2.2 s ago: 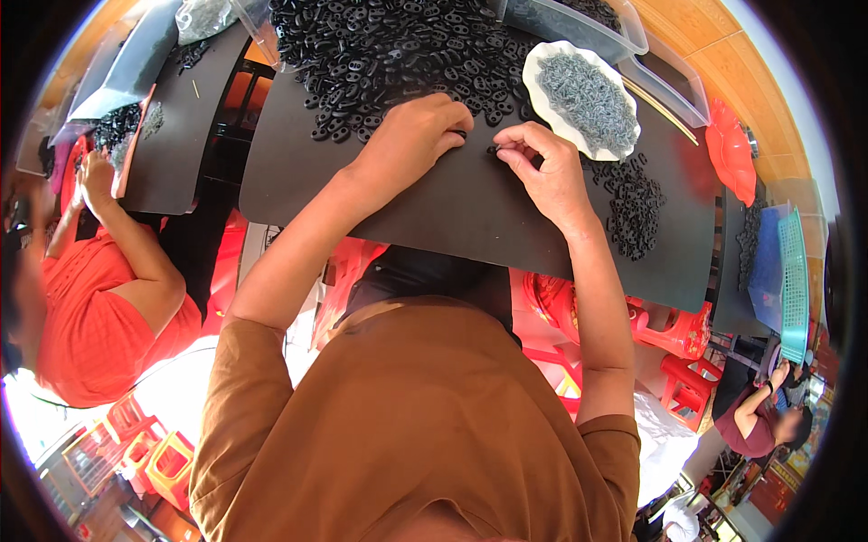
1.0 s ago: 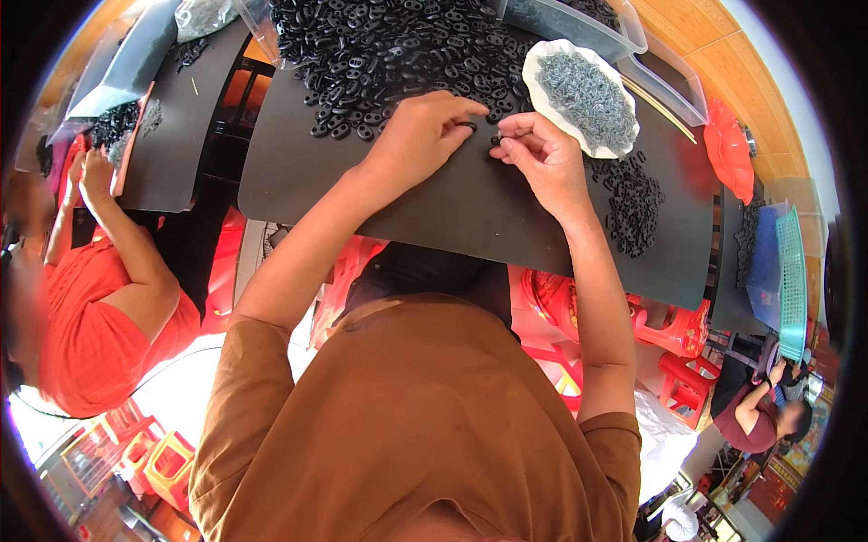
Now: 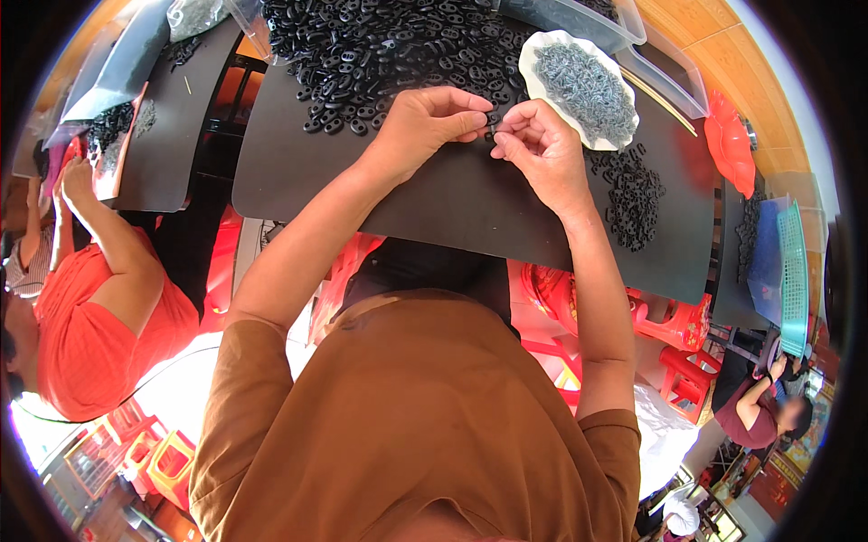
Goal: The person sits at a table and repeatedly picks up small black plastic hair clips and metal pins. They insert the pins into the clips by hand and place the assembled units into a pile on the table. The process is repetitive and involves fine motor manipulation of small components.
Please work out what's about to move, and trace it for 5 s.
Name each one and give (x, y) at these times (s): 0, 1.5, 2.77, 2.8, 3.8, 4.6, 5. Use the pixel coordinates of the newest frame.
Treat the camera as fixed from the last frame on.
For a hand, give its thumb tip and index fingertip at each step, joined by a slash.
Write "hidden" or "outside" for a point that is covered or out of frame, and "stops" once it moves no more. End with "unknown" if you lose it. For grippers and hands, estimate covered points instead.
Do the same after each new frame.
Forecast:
black oval plastic clip shell: (492, 118) (486, 136) (488, 140) (488, 140) (487, 140) (485, 145) (485, 149)
left hand: (479, 117)/(486, 108) (475, 134)/(483, 126) (475, 141)/(478, 132) (475, 141)/(478, 132) (475, 141)/(478, 133) (474, 144)/(477, 141) (477, 146)/(477, 142)
right hand: (498, 137)/(505, 126) (494, 146)/(497, 129) (494, 149)/(496, 127) (494, 148)/(496, 127) (495, 147)/(497, 133) (494, 151)/(497, 146) (495, 150)/(499, 149)

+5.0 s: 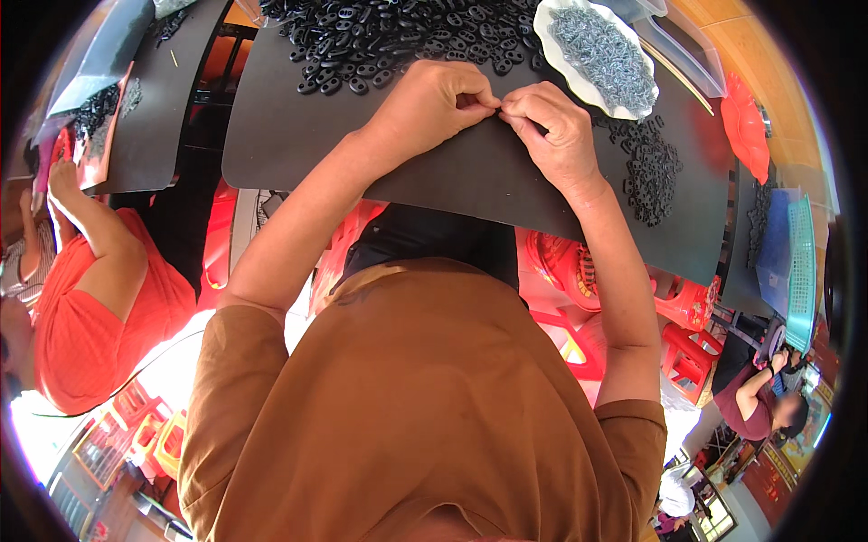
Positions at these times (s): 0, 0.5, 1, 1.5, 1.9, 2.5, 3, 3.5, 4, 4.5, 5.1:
black oval plastic clip shell: (498, 110) (519, 86) hidden hidden hidden hidden hidden hidden hidden hidden hidden
left hand: (489, 107)/(489, 102) (484, 81)/(493, 61) (485, 89)/(497, 72) (507, 102)/(524, 83) (644, 164)/(674, 142) (611, 125)/(631, 86) (604, 65)/(612, 29) (596, 64)/(603, 29) (593, 110)/(620, 78) (500, 142)/(513, 131) (473, 64)/(480, 49)
right hand: (508, 112)/(513, 111) (527, 89)/(530, 81) (741, 46)/(722, 13) outside outside (760, 180)/(767, 172) (658, 110)/(659, 89) (630, 83)/(628, 75) (648, 94)/(648, 84) (666, 91)/(663, 81) (527, 84)/(528, 80)

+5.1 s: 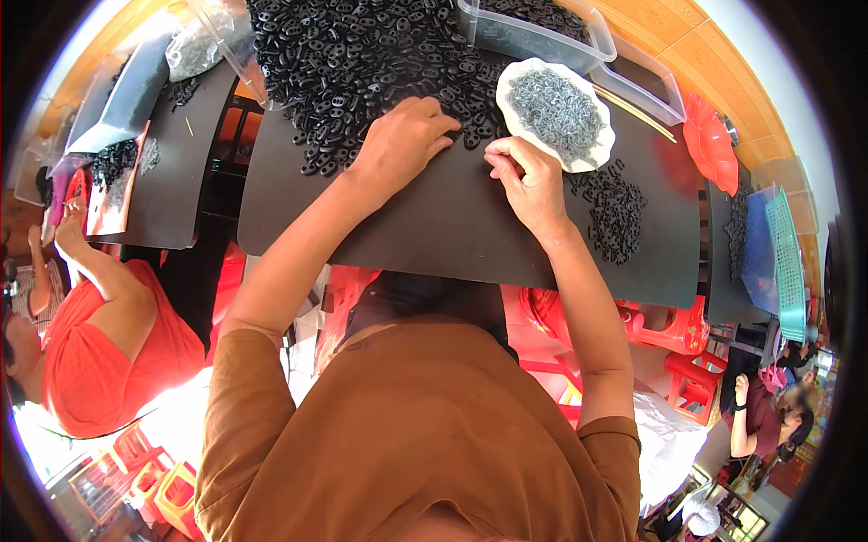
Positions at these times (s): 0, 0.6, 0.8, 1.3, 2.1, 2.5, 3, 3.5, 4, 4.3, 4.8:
left hand: (447, 141)/(452, 127) (450, 119)/(458, 104) (63, 236)/(76, 274) (237, 448)/(273, 427) (287, 390)/(310, 376) (297, 382)/(319, 364) (295, 366)/(313, 347) (285, 355)/(305, 335) (162, 236)/(155, 202) (428, 148)/(441, 136) (452, 139)/(456, 131)
right hand: (493, 154)/(493, 151) (496, 157)/(498, 150) (479, 157)/(478, 149) (481, 157)/(481, 155) (487, 162)/(488, 161) (484, 164)/(485, 163) (483, 164)/(482, 162) (485, 164)/(485, 163) (495, 144)/(494, 137) (506, 142)/(508, 136) (503, 139)/(507, 134)

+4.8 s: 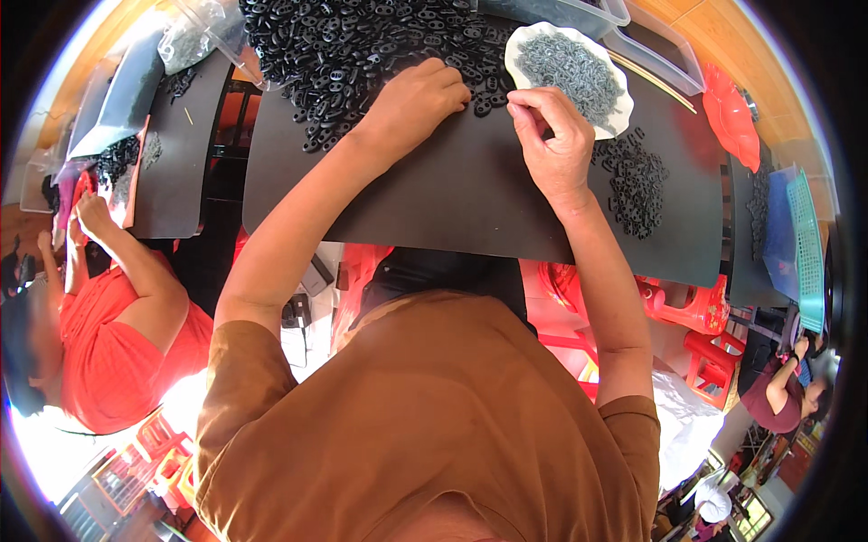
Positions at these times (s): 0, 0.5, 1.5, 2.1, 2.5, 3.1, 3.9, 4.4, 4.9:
small black plastic clip insert: hidden (483, 98) (487, 99) (487, 101) (488, 101) (488, 107) (487, 104) (487, 105) (492, 119)
left hand: (459, 108)/(463, 99) (474, 87)/(479, 88) (476, 97)/(482, 88) (481, 106)/(481, 103) (482, 106)/(480, 105) (482, 112)/(479, 110) (481, 106)/(480, 107) (483, 111)/(480, 110) (436, 85)/(440, 78)
right hand: (513, 105)/(516, 99) (489, 91)/(490, 86) (500, 97)/(503, 92) (497, 101)/(500, 96) (500, 100)/(502, 95) (495, 106)/(498, 99) (496, 102)/(498, 96) (492, 105)/(496, 105) (506, 114)/(512, 114)

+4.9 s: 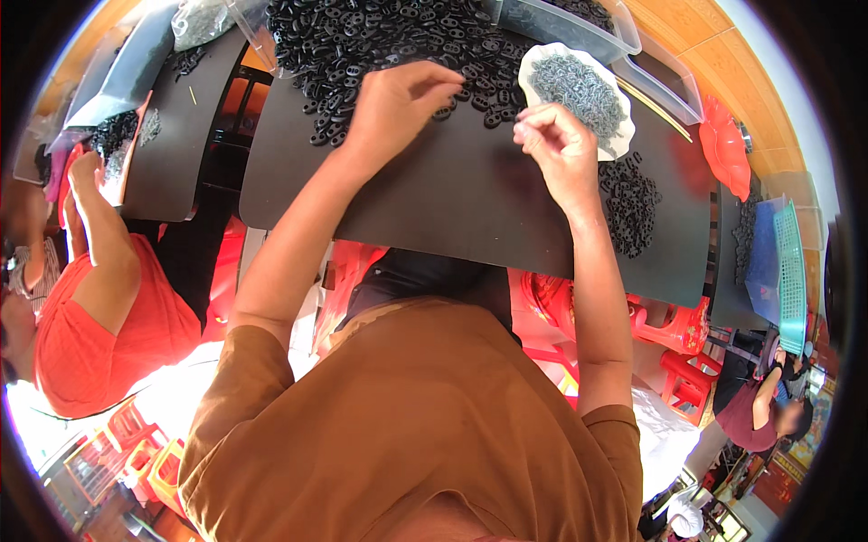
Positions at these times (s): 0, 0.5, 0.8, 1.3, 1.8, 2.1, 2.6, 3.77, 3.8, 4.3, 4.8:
black oval plastic clip shell: hidden hidden (484, 109) (488, 108) (496, 120) (496, 126) (495, 131) (496, 141) stops
left hand: (452, 91)/(456, 86) (492, 125)/(497, 113) (479, 114)/(486, 102) (480, 110)/(489, 102) (487, 123)/(492, 114) (486, 128)/(492, 119) (484, 134)/(490, 125) (485, 141)/(489, 135) stops
right hand: (517, 127)/(523, 129) (509, 148)/(513, 136) (507, 145)/(511, 135) (501, 139)/(503, 125) (495, 141)/(505, 124) (493, 144)/(505, 122) (494, 144)/(504, 125) (498, 151)/(504, 138) (499, 151)/(505, 139) (498, 151)/(504, 144) (500, 150)/(504, 148)

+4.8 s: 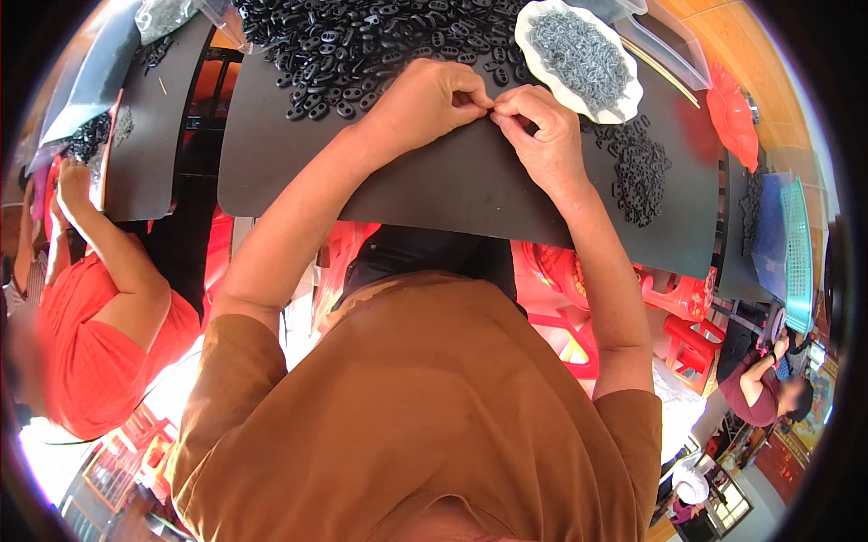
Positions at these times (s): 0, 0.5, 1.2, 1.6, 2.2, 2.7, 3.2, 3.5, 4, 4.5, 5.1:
black oval plastic clip shell: (490, 110) outside hidden hidden hidden hidden hidden hidden hidden hidden hidden
small black plastic clip insert: hidden (477, 89) (484, 85) (487, 82) (492, 77) (492, 78) (483, 75) (485, 66) (491, 72) (492, 76) (490, 93)
left hand: (479, 107)/(483, 103) (470, 82)/(474, 73) (477, 97)/(476, 89) (478, 86)/(487, 71) (486, 83)/(491, 71) (488, 79)/(496, 75) (480, 80)/(480, 71) (480, 67)/(484, 57) (480, 76)/(485, 65) (480, 80)/(486, 69) (479, 95)/(484, 86)
right hand: (498, 112)/(502, 111) outside (564, 75)/(559, 71) (563, 73)/(560, 68) (565, 68)/(567, 67) (575, 63)/(573, 55) (494, 82)/(493, 77) (499, 78)/(494, 70) (497, 83)/(504, 75) (498, 82)/(505, 75) (491, 97)/(500, 91)

